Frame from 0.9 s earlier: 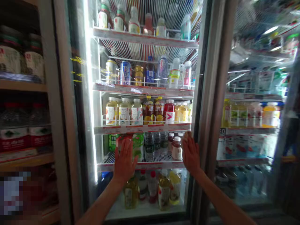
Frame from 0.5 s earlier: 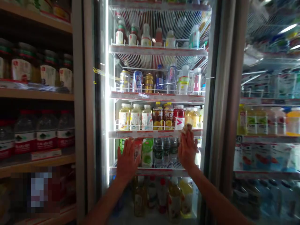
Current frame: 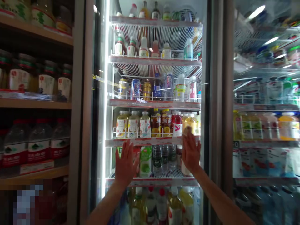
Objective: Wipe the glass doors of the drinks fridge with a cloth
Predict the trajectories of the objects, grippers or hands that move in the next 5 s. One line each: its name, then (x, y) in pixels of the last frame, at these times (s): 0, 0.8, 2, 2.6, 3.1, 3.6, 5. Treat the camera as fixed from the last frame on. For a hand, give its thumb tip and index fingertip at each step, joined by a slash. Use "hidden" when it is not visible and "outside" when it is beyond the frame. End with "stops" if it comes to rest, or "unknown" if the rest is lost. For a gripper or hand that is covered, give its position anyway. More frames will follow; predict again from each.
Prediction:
small beige cloth: (188, 132) (175, 131) (115, 140) (96, 146) (162, 126) (197, 119) (151, 96)
left hand: (137, 155)/(132, 143) (139, 153)/(135, 141) (103, 156)/(95, 144) (86, 164)/(79, 150) (130, 148)/(123, 134) (147, 135)/(140, 122) (128, 114)/(126, 103)
right hand: (181, 148)/(181, 138) (178, 144)/(176, 134) (122, 153)/(111, 146) (110, 155)/(95, 150) (167, 138)/(164, 128) (192, 133)/(194, 123) (156, 109)/(150, 98)

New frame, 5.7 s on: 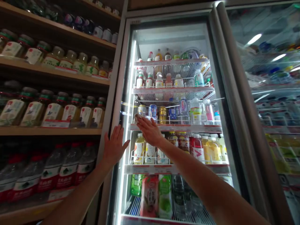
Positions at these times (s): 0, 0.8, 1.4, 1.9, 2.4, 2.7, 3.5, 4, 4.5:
small beige cloth: (138, 118) (190, 101) (206, 100) (157, 104) (128, 116) (141, 117) (179, 136) (218, 125) (220, 154)
left hand: (128, 139)/(124, 128) (149, 130)/(146, 118) (162, 124)/(157, 114) (136, 123)/(130, 115) (122, 128)/(119, 117) (129, 135)/(126, 124) (170, 142)/(168, 129) (184, 152)/(183, 138) (186, 159)/(186, 144)
right hand: (142, 133)/(135, 125) (188, 116)/(184, 107) (198, 114)/(197, 105) (161, 114)/(156, 105) (134, 134)/(125, 125) (149, 135)/(139, 126) (191, 145)/(181, 138) (216, 144)/(212, 132) (222, 166)/(219, 155)

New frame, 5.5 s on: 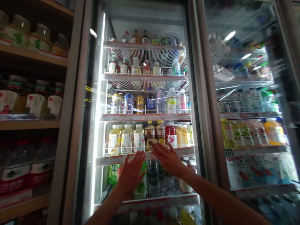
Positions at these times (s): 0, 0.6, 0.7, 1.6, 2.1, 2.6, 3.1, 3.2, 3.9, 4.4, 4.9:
small beige cloth: (152, 144) (148, 132) (152, 131) (91, 133) (90, 132) (123, 136) (138, 149) (104, 150) (101, 146) (130, 129) (191, 147)
left hand: (145, 168)/(146, 155) (161, 147)/(156, 135) (162, 145)/(159, 134) (109, 138)/(99, 129) (107, 139)/(99, 129) (127, 151)/(128, 139) (140, 166)/(142, 154) (113, 163)/(111, 151) (115, 155)/(108, 144) (141, 141)/(137, 130) (186, 159)/(193, 149)
right hand: (160, 154)/(150, 147) (173, 147)/(171, 137) (173, 143)/(172, 133) (170, 144)/(172, 132) (171, 144)/(172, 132) (171, 145)/(172, 133) (171, 145)/(172, 133) (171, 145)/(172, 133) (170, 144)/(172, 132) (194, 151)/(196, 138) unknown

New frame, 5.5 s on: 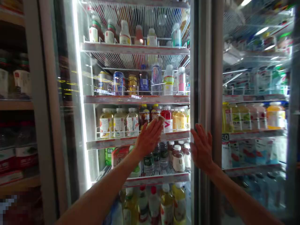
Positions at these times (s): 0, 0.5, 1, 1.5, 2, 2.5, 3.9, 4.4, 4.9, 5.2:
small beige cloth: (159, 120) (125, 125) (125, 116) (110, 84) (82, 75) (165, 71) (138, 105) (160, 118) (148, 117) (140, 116)
left hand: (160, 141)/(165, 131) (133, 141)/(133, 129) (127, 130)/(129, 118) (124, 100)/(119, 86) (103, 84)/(93, 75) (170, 92)/(173, 79) (138, 122)/(142, 111) (155, 135)/(160, 124) unknown
right hand: (190, 143)/(192, 130) (167, 138)/(165, 127) (165, 132)/(163, 121) (165, 121)/(164, 109) (176, 109)/(182, 96) (202, 100)/(209, 82) unknown

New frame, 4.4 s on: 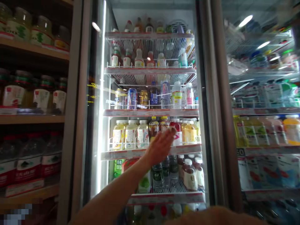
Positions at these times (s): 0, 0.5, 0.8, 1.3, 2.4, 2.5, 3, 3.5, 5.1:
small beige cloth: (172, 131) (160, 129) (153, 128) (158, 149) (182, 180) (167, 151) (124, 145) (92, 164) (106, 129)

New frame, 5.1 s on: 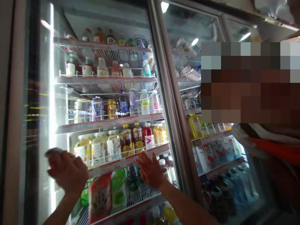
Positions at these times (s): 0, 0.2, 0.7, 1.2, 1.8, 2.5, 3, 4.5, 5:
small beige cloth: (54, 153) (111, 148) (90, 151) (151, 116) (161, 134) (86, 215) outside (122, 173) outside
left hand: (88, 158)/(74, 148) (113, 162)/(110, 150) (89, 180)/(68, 168) (78, 188)/(60, 175) (88, 202)/(73, 185) outside/(49, 222) outside outside/(88, 216) outside
right hand: (142, 171)/(135, 161) (143, 171)/(135, 161) (90, 171)/(84, 157) (151, 131)/(148, 122) (163, 150)/(158, 141) (107, 210)/(88, 213) outside (134, 199)/(121, 193) outside

